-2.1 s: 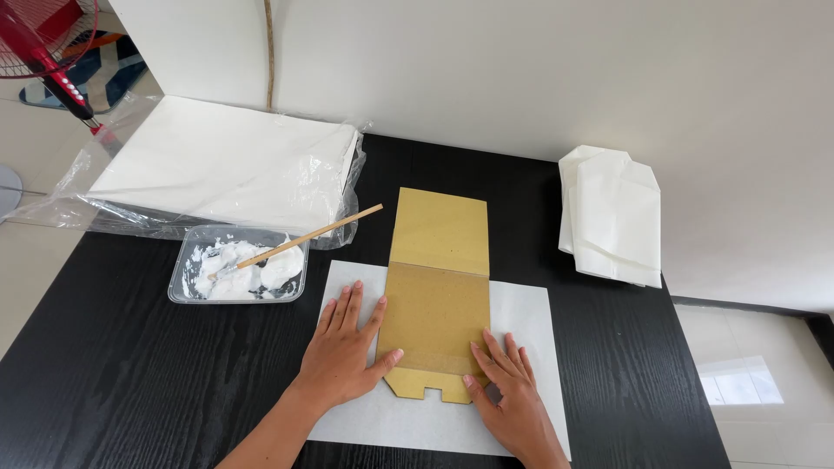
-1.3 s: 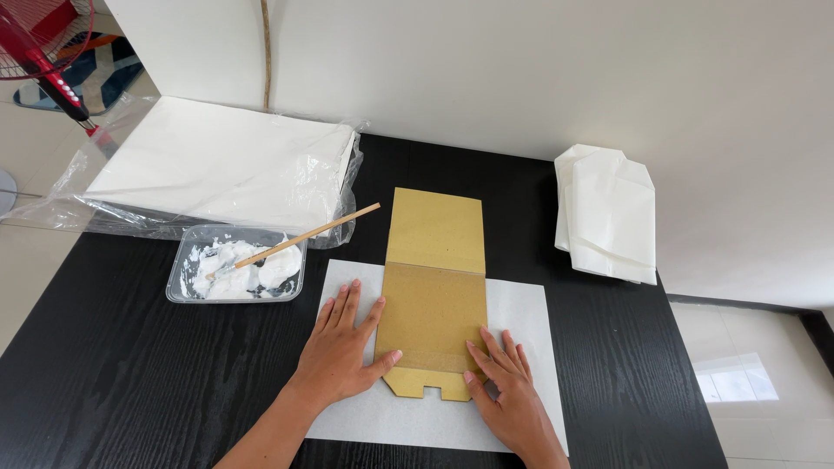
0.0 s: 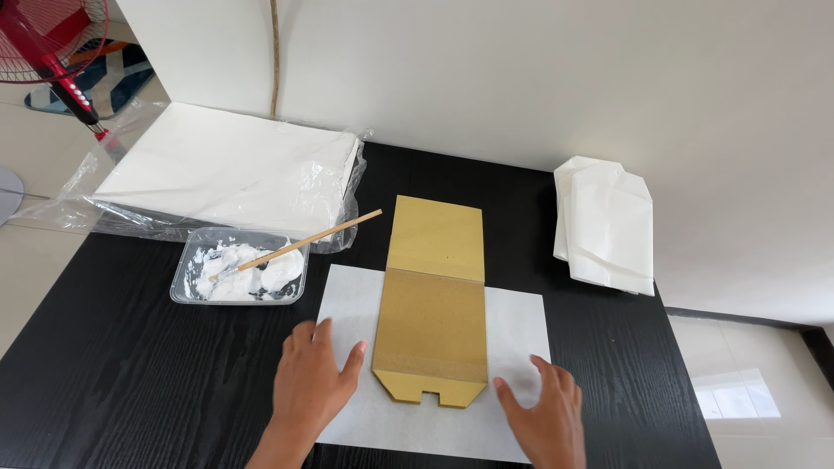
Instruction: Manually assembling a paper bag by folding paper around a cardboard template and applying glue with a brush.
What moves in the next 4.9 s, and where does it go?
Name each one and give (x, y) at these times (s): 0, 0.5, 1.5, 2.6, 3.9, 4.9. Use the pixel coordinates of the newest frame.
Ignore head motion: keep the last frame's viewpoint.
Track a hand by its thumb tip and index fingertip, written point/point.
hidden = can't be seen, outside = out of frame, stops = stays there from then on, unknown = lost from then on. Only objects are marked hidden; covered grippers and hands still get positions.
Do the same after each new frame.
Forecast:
white paper sheet: (511, 354) (511, 354) (365, 352) (417, 376) stops
left hand: (361, 346)/(326, 321) (377, 304)/(357, 266) (373, 295)/(342, 262) (442, 319)/(423, 323) (419, 353)/(415, 303) (423, 355)/(418, 304)
right hand: (496, 379)/(531, 357) (439, 392)/(485, 346) (441, 395)/(477, 347) (442, 395)/(476, 349) (447, 404)/(469, 364) (448, 401)/(473, 360)

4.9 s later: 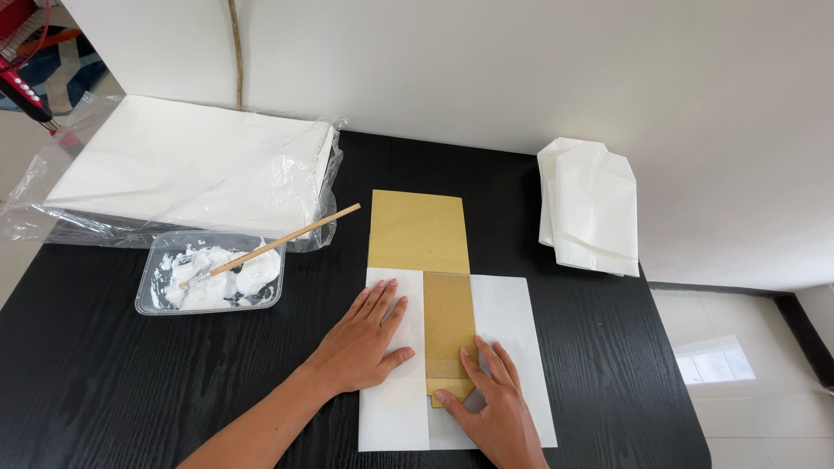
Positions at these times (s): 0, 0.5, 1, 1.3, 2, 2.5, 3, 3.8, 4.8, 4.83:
white paper sheet: (408, 375) (408, 374) (409, 373) (408, 376) (408, 375) (402, 381) (406, 384) (406, 378) (495, 372) (495, 372)
left hand: (413, 350)/(405, 298) (413, 352)/(406, 298) (414, 351)/(408, 298) (414, 350)/(409, 299) (411, 349)/(408, 300) (411, 345)/(409, 296) (410, 345)/(411, 296) (412, 350)/(409, 295) (422, 349)/(431, 308) (421, 349)/(430, 308)
right hand: (440, 395)/(464, 352) (439, 393)/(465, 352) (439, 392)/(464, 351) (435, 384)/(463, 351) outside/(348, 414) outside/(346, 439) outside/(346, 456) outside/(369, 451) (518, 365)/(547, 349) (519, 358)/(544, 344)

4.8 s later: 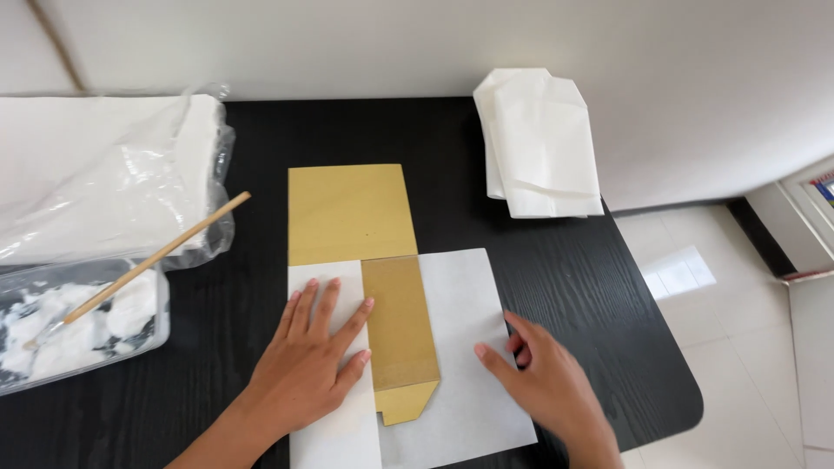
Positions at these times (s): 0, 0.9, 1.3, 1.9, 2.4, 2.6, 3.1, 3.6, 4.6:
white paper sheet: (455, 362) (455, 338) (456, 334) (444, 332) (384, 351) (384, 349) (383, 345) (370, 358) (378, 340)
yellow-brown cardboard template: (371, 278) (371, 278) (371, 278) (371, 278) (371, 278) (371, 278) (371, 278) (371, 278) (337, 209)
left hand: (365, 353)/(369, 301) (357, 335)/(342, 274) (357, 335)/(339, 278) (362, 333)/(340, 277) (357, 327)/(342, 277) (366, 330)/(342, 269) (360, 331)/(358, 282) (358, 330)/(355, 281) (353, 333)/(359, 286)
right hand: (480, 344)/(508, 316) (441, 276)/(465, 246) (463, 274)/(480, 277) (423, 270)/(413, 279) (394, 282)/(388, 315) (384, 302)/(384, 316) (396, 291)/(392, 249) (371, 340)/(383, 267) (336, 205)/(404, 181)

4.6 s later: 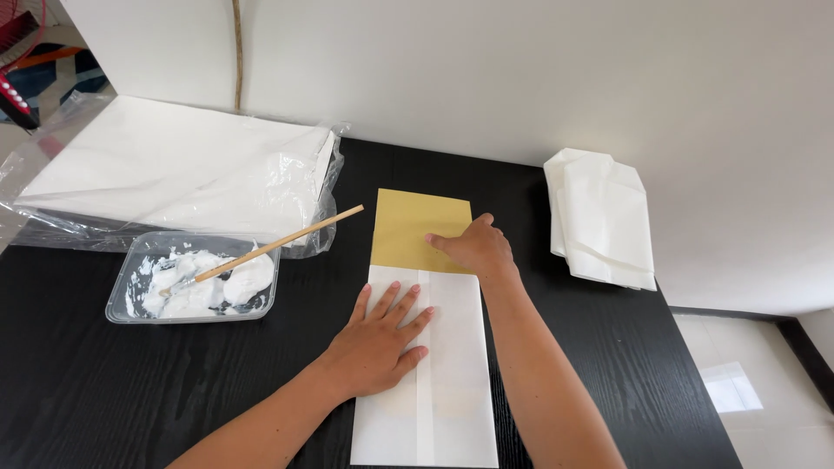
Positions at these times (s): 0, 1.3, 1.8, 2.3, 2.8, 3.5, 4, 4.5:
right hand: (425, 237)/(481, 229) (466, 229)/(477, 228) (457, 324)/(466, 284) (419, 411)/(445, 332) outside/(431, 410) (466, 337)/(470, 297) (466, 344)/(473, 281) (423, 282)/(424, 254)

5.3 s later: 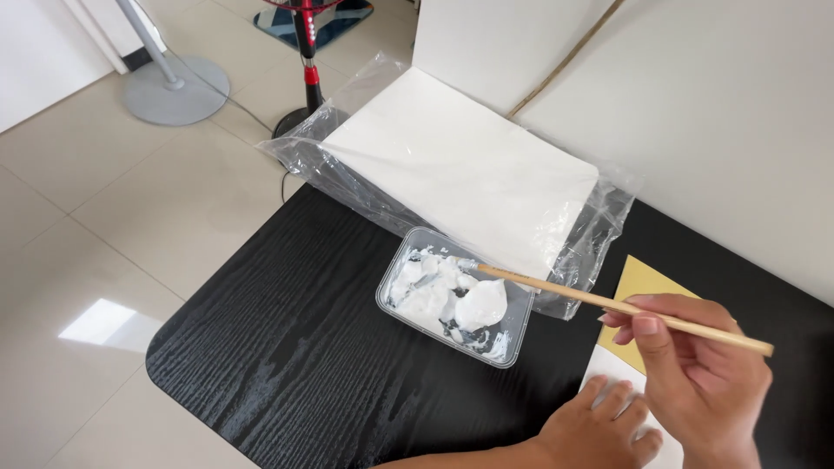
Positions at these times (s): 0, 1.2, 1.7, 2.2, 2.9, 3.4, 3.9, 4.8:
white paper sheet: (658, 436) (658, 436) (658, 436) (658, 436) (658, 436) outside outside outside
wooden glue brush: (606, 302) (578, 329) (581, 323) (586, 316) (793, 351) outside outside outside
right hand: (632, 320)/(627, 303) (613, 345)/(601, 333) (619, 335)/(608, 322) (633, 326)/(614, 316) outside outside outside outside

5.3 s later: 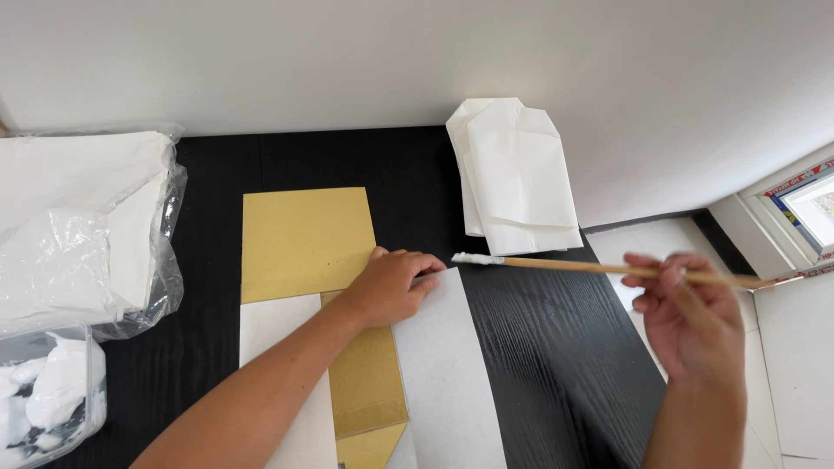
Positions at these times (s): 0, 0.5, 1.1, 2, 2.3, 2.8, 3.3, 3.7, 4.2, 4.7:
wooden glue brush: (603, 268) (608, 324) (599, 324) (588, 325) (598, 323) (606, 329) (606, 334) (602, 334) (596, 349) (593, 362)
right hand: (668, 278)/(663, 273) (636, 334)/(644, 333) (629, 328)/(634, 328) (614, 328)/(623, 329) (617, 327)/(630, 330) (630, 334)/(643, 338) (623, 336)/(637, 340) (613, 336)/(628, 343) (606, 353)/(617, 360) (595, 369)/(607, 375)

